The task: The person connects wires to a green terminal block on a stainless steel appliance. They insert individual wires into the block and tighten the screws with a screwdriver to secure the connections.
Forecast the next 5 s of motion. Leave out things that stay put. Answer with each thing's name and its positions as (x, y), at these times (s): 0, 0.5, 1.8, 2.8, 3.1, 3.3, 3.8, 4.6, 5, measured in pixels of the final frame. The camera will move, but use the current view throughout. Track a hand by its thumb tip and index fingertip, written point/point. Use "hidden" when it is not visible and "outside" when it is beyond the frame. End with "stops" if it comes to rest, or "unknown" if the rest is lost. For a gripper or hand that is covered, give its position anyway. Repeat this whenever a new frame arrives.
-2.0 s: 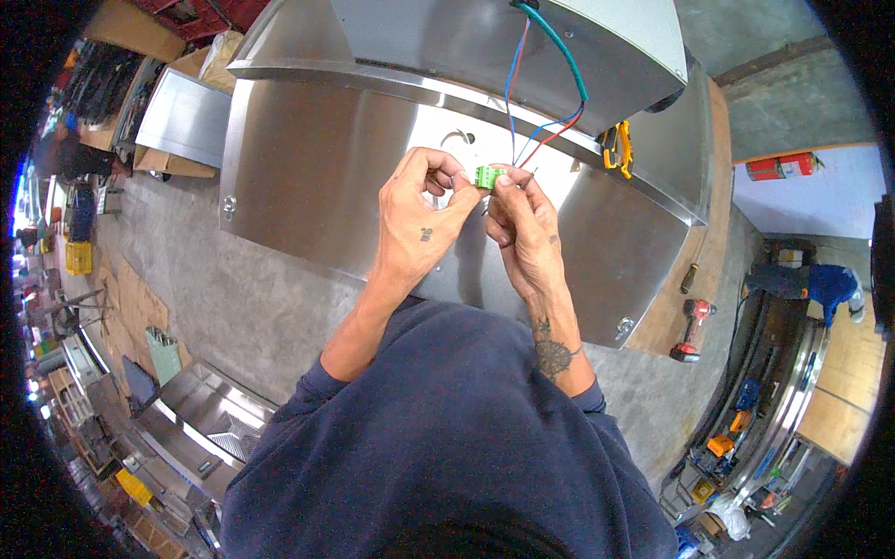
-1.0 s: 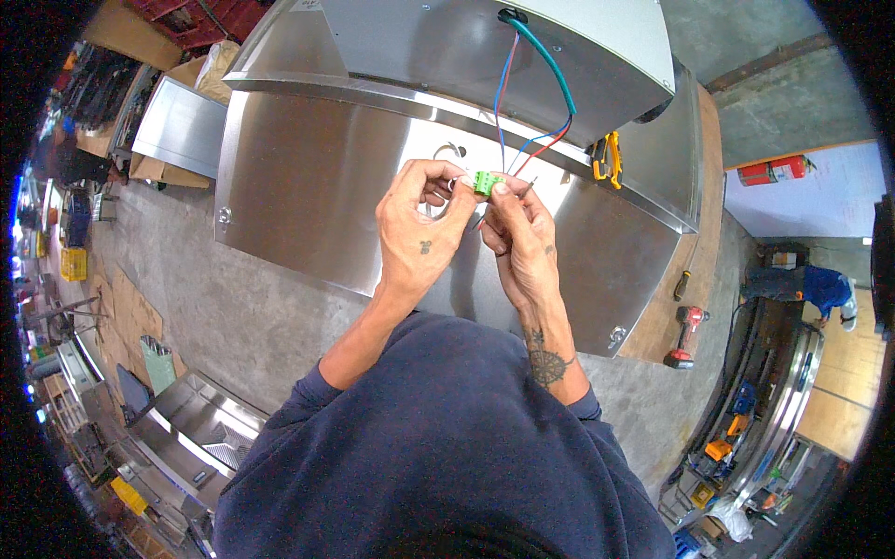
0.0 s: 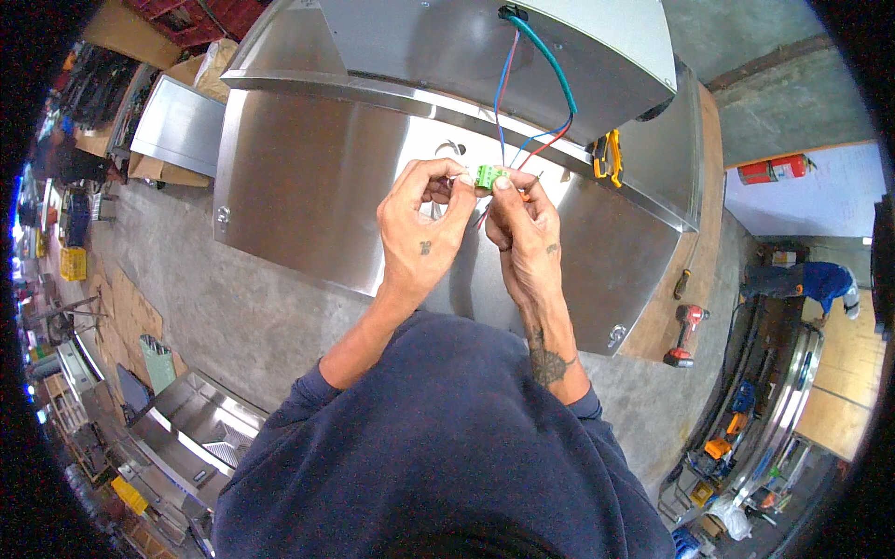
green terminal block: (488, 177) (496, 178) (503, 193) (506, 206) stops
small orange and black screwdriver: (524, 196) (537, 195) (525, 205) (541, 227) (534, 224) (544, 234) stops
light grey sheathed cable: (436, 208) (454, 201) (458, 209) (467, 221) (469, 230) stops
left hand: (468, 180)/(461, 171) (489, 200)/(485, 160) (496, 211)/(503, 179) (499, 221)/(510, 192) stops
right hand: (504, 181)/(495, 177) (514, 184)/(501, 182) (532, 228)/(531, 202) (534, 236)/(543, 227) (544, 232)/(550, 220) (539, 237)/(548, 231) (539, 236)/(550, 230) (541, 244)/(549, 240) (543, 237)/(548, 224)

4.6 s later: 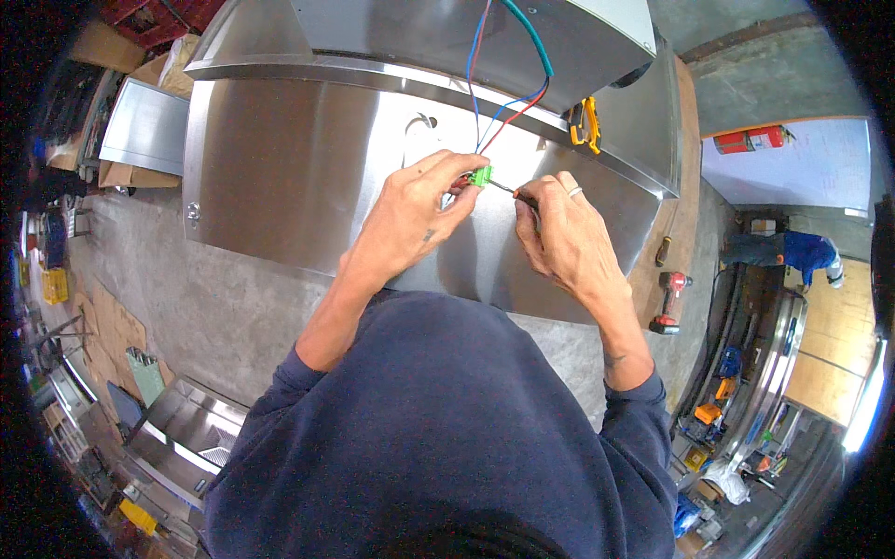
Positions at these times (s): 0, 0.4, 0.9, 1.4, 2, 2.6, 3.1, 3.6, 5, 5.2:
green terminal block: (481, 176) (481, 175) (479, 178) (480, 181) (476, 169) (486, 165) (485, 164) (486, 160) (480, 157) (479, 158)
small orange and black screwdriver: (522, 197) (522, 192) (506, 188) (514, 197) (506, 168) (517, 166) (519, 174) (520, 161) stops
light grey sheathed cable: (446, 200) (448, 195) (444, 200) (408, 146) (431, 187) (418, 185) (425, 175) (434, 173) stops
left hand: (477, 193)/(486, 163) (478, 188)/(486, 159) (474, 193)/(484, 165) (471, 196)/(485, 169) (463, 180)/(465, 158) (455, 165)/(452, 159) (462, 167)/(452, 163) (469, 169)/(460, 152) (458, 160)/(457, 155) (461, 161)/(457, 157)
right hand: (519, 205)/(528, 200) (521, 198)/(526, 184) (512, 194)/(525, 192) (519, 181)/(517, 223) (496, 166)/(480, 173) (499, 157)/(491, 174) (490, 162)/(492, 165) (497, 155)/(494, 162) stops

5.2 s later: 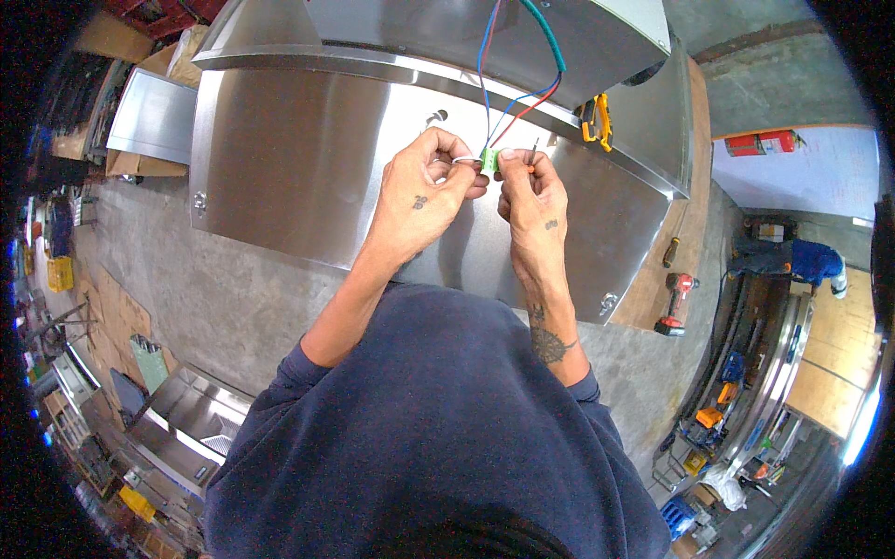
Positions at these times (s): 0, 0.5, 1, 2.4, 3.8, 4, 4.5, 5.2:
green terminal block: (489, 161) (500, 156) (504, 152) (503, 145) (426, 34) (437, 55) (527, 203) (474, 249)
small orange and black screwdriver: (530, 168) (540, 172) (540, 153) (517, 165) hidden hidden (542, 195) (516, 268)
light grey sheathed cable: (446, 170) (448, 171) (464, 179) (462, 173) (410, 87) (427, 111) (427, 167) (430, 201)
left hand: (471, 163)/(467, 159) (470, 167)/(475, 156) (463, 158)/(475, 147) (458, 155)/(455, 137) (388, 59)/(383, 39) (410, 90)/(412, 75) (480, 234)/(487, 219) (478, 249)/(477, 239)
right hand: (505, 152)/(503, 158) (511, 154)/(512, 164) (523, 152)/(505, 154) (495, 162)/(485, 146) (410, 112)/(406, 108) (425, 131)/(423, 123) (524, 202)/(508, 193) (498, 262)/(502, 251)

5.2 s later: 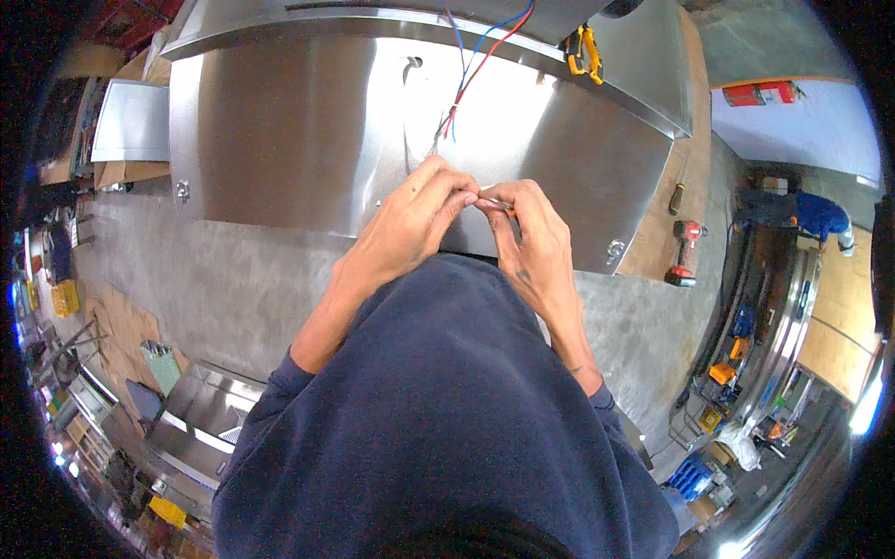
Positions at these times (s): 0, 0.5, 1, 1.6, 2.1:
green terminal block: (462, 194) (435, 226) (449, 209) (437, 224) (429, 176)
small orange and black screwdriver: (509, 211) (477, 234) (479, 215) (463, 218) (478, 179)
light grey sheathed cable: (408, 147) (417, 170) (416, 172) (418, 164) (408, 108)
left hand: (465, 194)/(464, 183) (429, 160)/(450, 165) (438, 192)/(435, 174) (430, 189)/(435, 171) (391, 52)/(406, 50)
right hand: (489, 206)/(492, 193) (456, 236)/(465, 225) (455, 221)/(464, 218) (449, 224)/(457, 219) (450, 173)/(458, 179)

